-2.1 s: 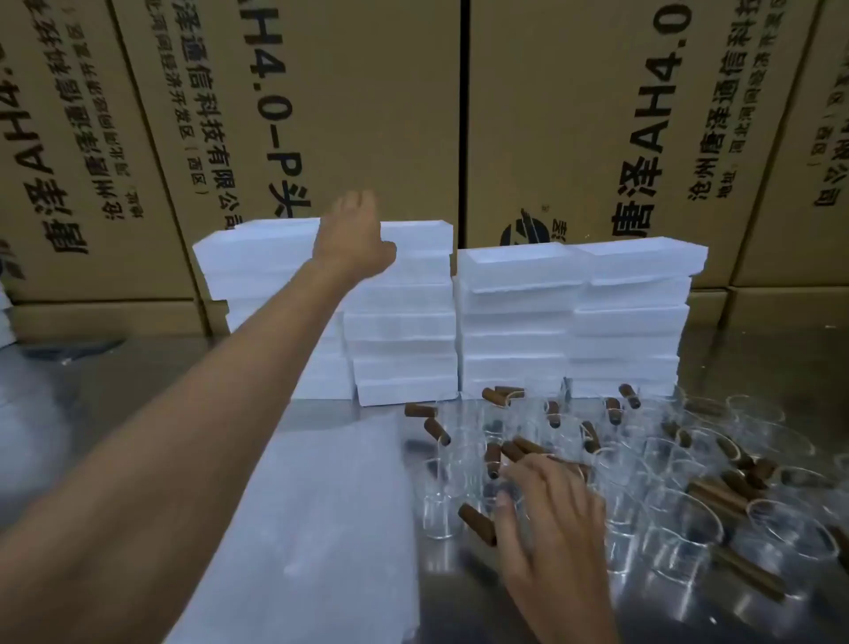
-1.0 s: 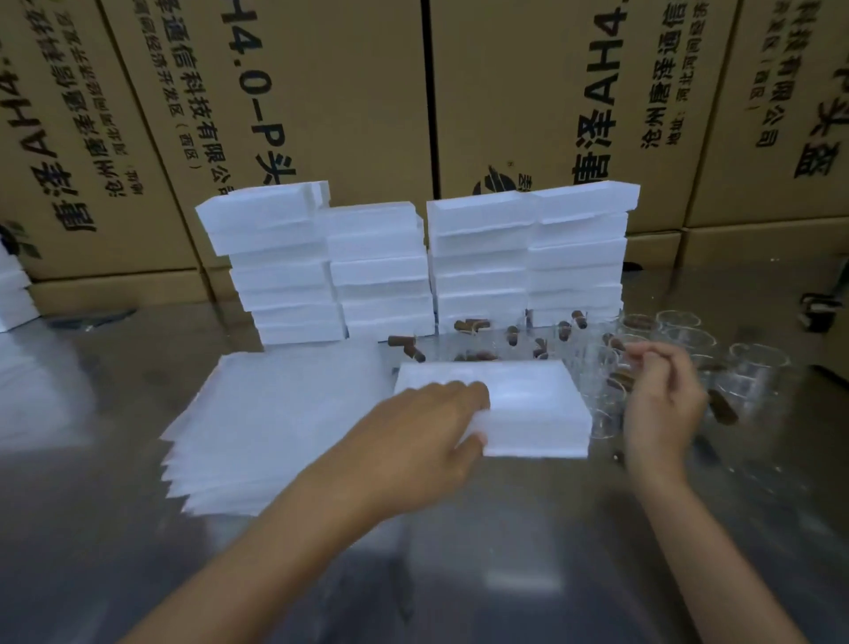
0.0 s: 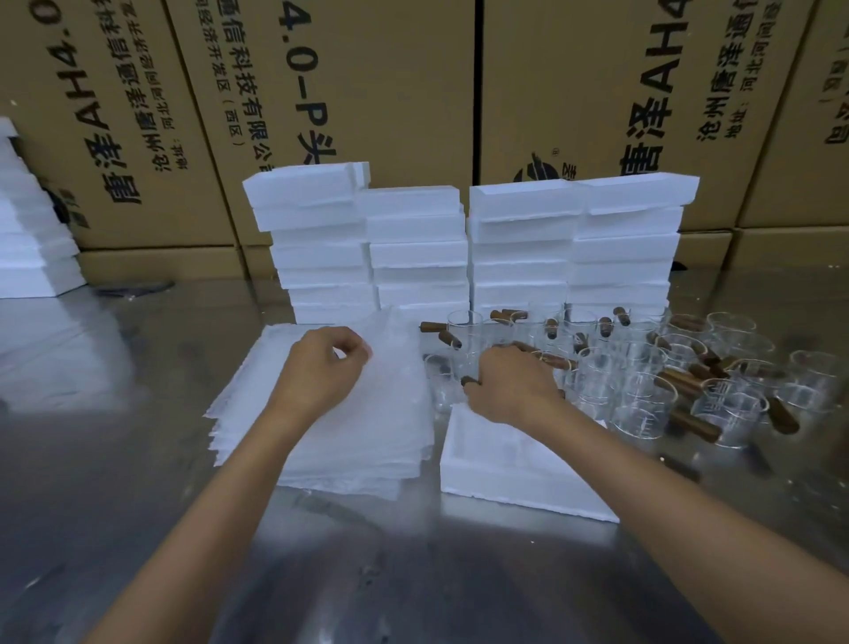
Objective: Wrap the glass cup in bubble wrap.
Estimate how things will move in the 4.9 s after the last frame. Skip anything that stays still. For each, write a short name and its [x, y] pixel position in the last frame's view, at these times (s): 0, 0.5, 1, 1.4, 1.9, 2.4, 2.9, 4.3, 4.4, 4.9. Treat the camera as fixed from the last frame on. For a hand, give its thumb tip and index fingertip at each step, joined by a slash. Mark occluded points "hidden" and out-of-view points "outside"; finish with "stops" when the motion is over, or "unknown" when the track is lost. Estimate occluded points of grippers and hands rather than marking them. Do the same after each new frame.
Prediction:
glass cup with wooden handle: [497, 385] [422, 323] [448, 329] [466, 332] [469, 360] [482, 382] [515, 412] [534, 516] [542, 508] [502, 409]
bubble wrap sheet: [332, 392] [351, 377] [427, 341] [462, 332] [464, 380] [521, 383] [555, 400] [534, 515] [550, 508] [511, 410]
left hand: [366, 344]/[373, 355] [348, 312]/[369, 328] [390, 282]/[414, 263] [412, 318]/[415, 324] [440, 310]/[440, 316] [526, 323]/[507, 328] [521, 361]/[513, 347] [571, 554]/[527, 533] [563, 539]/[524, 521] [506, 427]/[505, 377]
right hand: [474, 379]/[495, 390] [459, 336]/[473, 356] [486, 351]/[495, 389] [535, 370]/[513, 358] [521, 380]/[511, 374] [541, 404]/[531, 415] [542, 411]/[526, 411] [584, 494]/[552, 493] [627, 472]/[584, 449] [582, 477]/[569, 458]

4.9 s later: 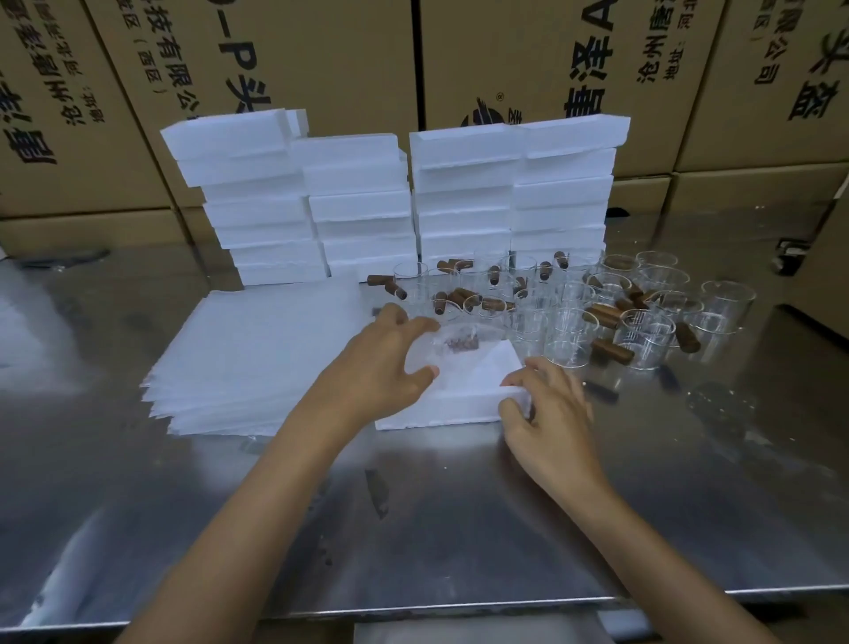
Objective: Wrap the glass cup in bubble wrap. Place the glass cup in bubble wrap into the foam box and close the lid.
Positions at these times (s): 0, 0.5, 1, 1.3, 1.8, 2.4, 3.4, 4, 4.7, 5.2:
white foam box base: [454, 390] [453, 393] [453, 393] [453, 393] [453, 393] [453, 393] [453, 393] [457, 397] [446, 293] [135, 258]
white foam box lid: [352, 153] [352, 153] [352, 153] [357, 155] [379, 106] [451, 348] [444, 347] [436, 351] [468, 249] [123, 220]
glass cup with wooden handle: [435, 348] [437, 366] [423, 362] [423, 362] [423, 362] hidden hidden hidden hidden hidden
bubble wrap sheet: [444, 348] [443, 366] [424, 365] [424, 365] [424, 365] hidden hidden hidden hidden hidden
left hand: [438, 363]/[438, 318] [459, 379]/[447, 330] [365, 168]/[355, 115] [369, 184]/[354, 139] [384, 132]/[371, 87] [484, 366]/[466, 307] [458, 415]/[443, 349] [469, 382]/[448, 344] [405, 272]/[321, 250] [124, 206]/[115, 232]
right hand: [508, 403]/[500, 389] [512, 369]/[507, 379] [519, 296]/[503, 297] [522, 299]/[505, 300] [529, 311]/[511, 307] [570, 339]/[557, 328] [519, 334]/[505, 324] [505, 324]/[497, 338] [524, 274]/[507, 273] [448, 322]/[428, 325]

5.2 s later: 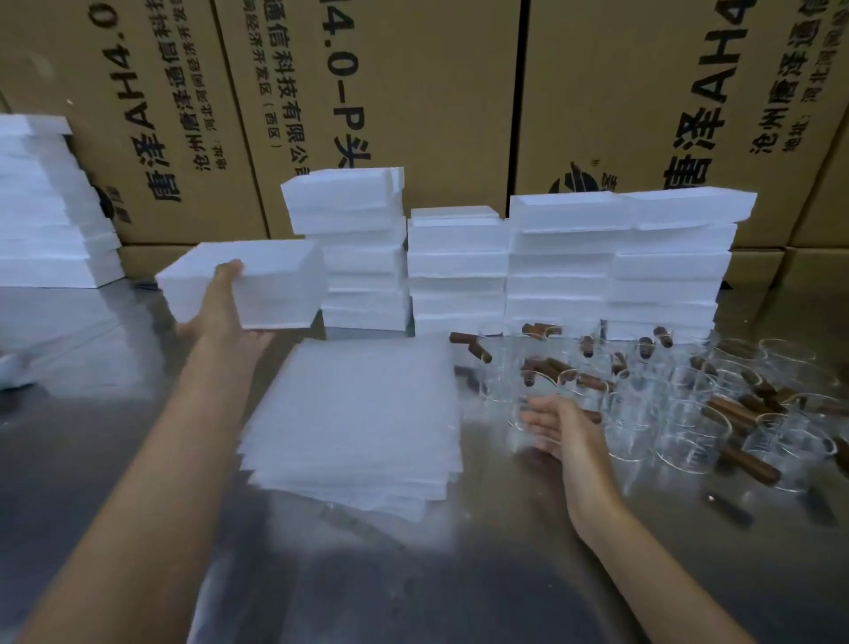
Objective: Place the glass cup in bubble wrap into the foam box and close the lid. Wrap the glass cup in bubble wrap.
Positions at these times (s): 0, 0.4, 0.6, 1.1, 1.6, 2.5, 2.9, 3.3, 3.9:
white foam box base: [248, 304] [227, 348] [221, 343] [216, 347] stops
white foam box lid: [244, 268] [220, 321] stops
white foam box base: [458, 236] [458, 236] [458, 236] [458, 236] [467, 235] [608, 412] [582, 448] [616, 506] [616, 506]
glass cup with wooden handle: [692, 438] [692, 438] [692, 438] [692, 438] [692, 438] [692, 438] [692, 438] [721, 435] [608, 320]
bubble wrap sheet: [361, 414] [361, 414] [361, 414] [361, 414] [361, 414] [361, 414] [361, 414] [361, 414] [417, 400]
left hand: [250, 258]/[234, 278] [215, 315]/[191, 355] [234, 336]/[214, 336] [383, 277]/[370, 258] [447, 246]/[451, 216] [547, 420]/[580, 386] [533, 469]/[556, 436] [454, 356]/[468, 342] [456, 345]/[460, 364]
right hand: [547, 401]/[523, 400] [542, 397]/[519, 413] [538, 398]/[517, 415] [530, 414]/[516, 422] [526, 412]/[513, 424] [574, 432]/[582, 423] [638, 435]/[635, 431] [691, 460]/[706, 498] [663, 363]/[636, 377]

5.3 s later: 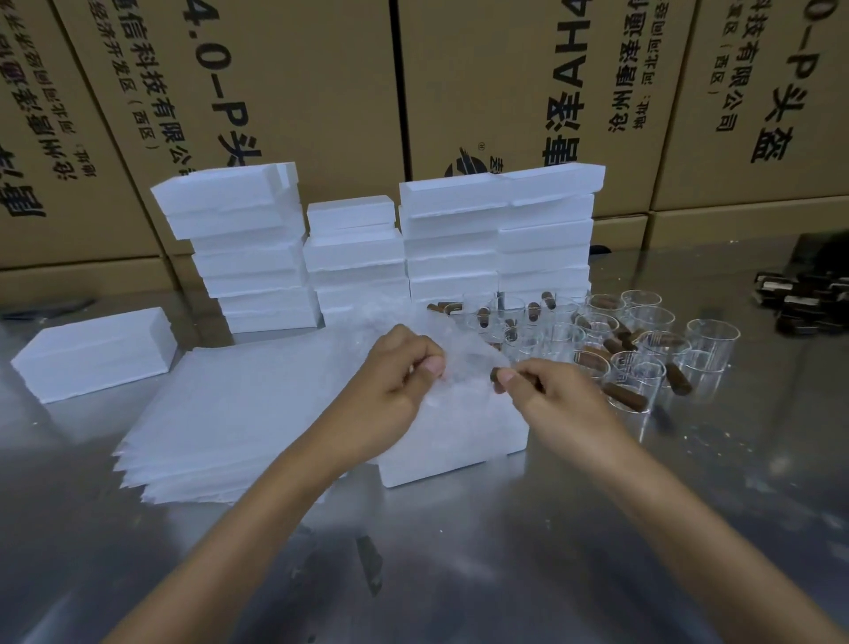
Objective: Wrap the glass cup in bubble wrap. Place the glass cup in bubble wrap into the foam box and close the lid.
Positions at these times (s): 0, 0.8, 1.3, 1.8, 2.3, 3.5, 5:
glass cup with wooden handle: [454, 356] [453, 358] [456, 390] [500, 402] [520, 473] [478, 475] [416, 398]
bubble wrap sheet: [405, 361] [469, 373] [476, 391] [503, 389] [522, 441] [478, 473] [419, 397]
left hand: [438, 358]/[449, 380] [438, 343]/[455, 347] [477, 367]/[475, 363] [513, 377]/[513, 358] [501, 446]/[498, 410] [498, 485]/[470, 482] [360, 281]/[356, 237]
right hand: [500, 368]/[499, 396] [473, 392]/[461, 397] [471, 392]/[453, 409] [505, 358]/[492, 362] [503, 388]/[512, 384] [503, 460]/[483, 453] [502, 374]/[498, 370]

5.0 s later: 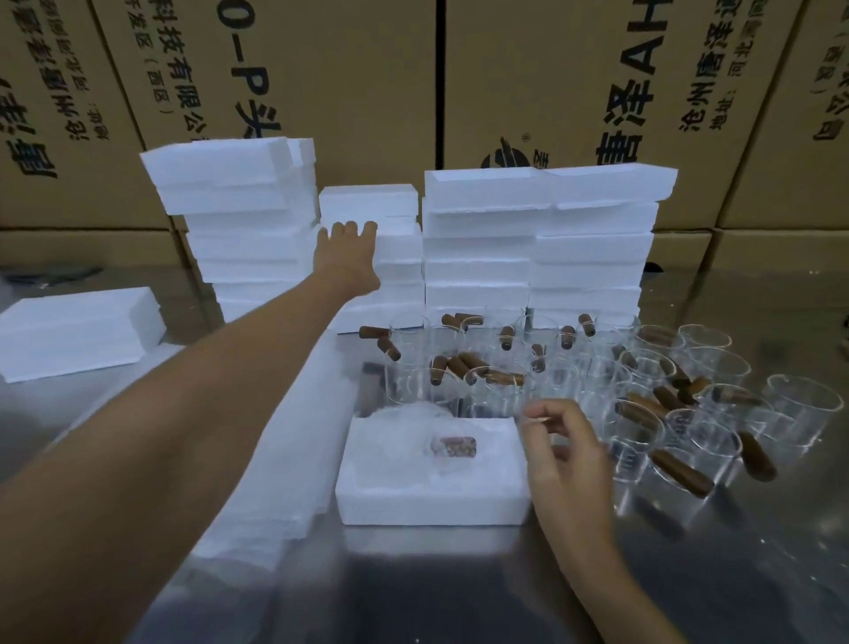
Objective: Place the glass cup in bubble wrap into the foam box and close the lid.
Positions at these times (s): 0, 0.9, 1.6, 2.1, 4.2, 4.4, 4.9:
white foam box base: [434, 475] [434, 478] [449, 511] [448, 503] [63, 384] stops
white foam box lid: [371, 244] [420, 281] [455, 437] [456, 440] [59, 350] stops
left hand: [367, 280]/[368, 229] [402, 245]/[426, 210] [460, 384]/[485, 397] [459, 400]/[478, 398] [120, 301]/[19, 294] [291, 287]/[258, 253] [361, 290]/[356, 274]
right hand: [522, 422]/[518, 418] [498, 463]/[511, 418] [531, 492]/[537, 429] [478, 531]/[524, 422] [417, 450]/[447, 381] [410, 444]/[428, 377] [419, 434]/[423, 378]

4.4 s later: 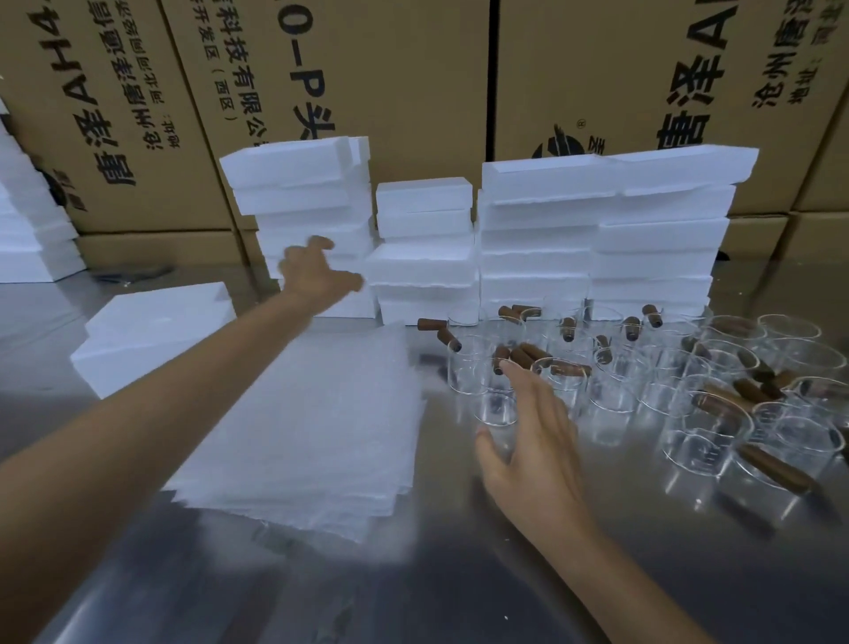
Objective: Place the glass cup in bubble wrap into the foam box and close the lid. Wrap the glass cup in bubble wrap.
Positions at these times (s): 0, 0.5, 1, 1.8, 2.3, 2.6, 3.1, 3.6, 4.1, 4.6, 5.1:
white foam box base: [422, 263] [437, 265] [488, 325] [557, 476] [522, 470] stops
glass cup with wooden handle: [561, 386] [561, 386] [561, 386] [559, 387] [549, 354] [495, 368] [499, 349] [456, 406] [473, 312] [456, 372] [490, 339]
bubble wrap sheet: [302, 425] [302, 425] [302, 425] [302, 425] [302, 425] [302, 425] [302, 425] [304, 425] [323, 401] [388, 346] [459, 328]
left hand: [356, 281]/[325, 248] [420, 283]/[415, 267] [472, 348]/[482, 332] [538, 489]/[537, 466] [529, 401]/[511, 343] [535, 386]/[490, 320] [488, 348]/[487, 313] [387, 383]/[363, 382] [369, 344]/[381, 360] [448, 335]/[468, 331] [388, 281]/[396, 268]
right hand: [481, 432]/[498, 366] [492, 422]/[494, 367] [620, 387]/[627, 348] [588, 402]/[568, 377] [575, 359]/[571, 351] [528, 361]/[523, 357] [539, 386]/[517, 396] [500, 407]/[493, 422] [511, 338]/[499, 343] [477, 370]/[481, 381] [550, 380]/[541, 397]

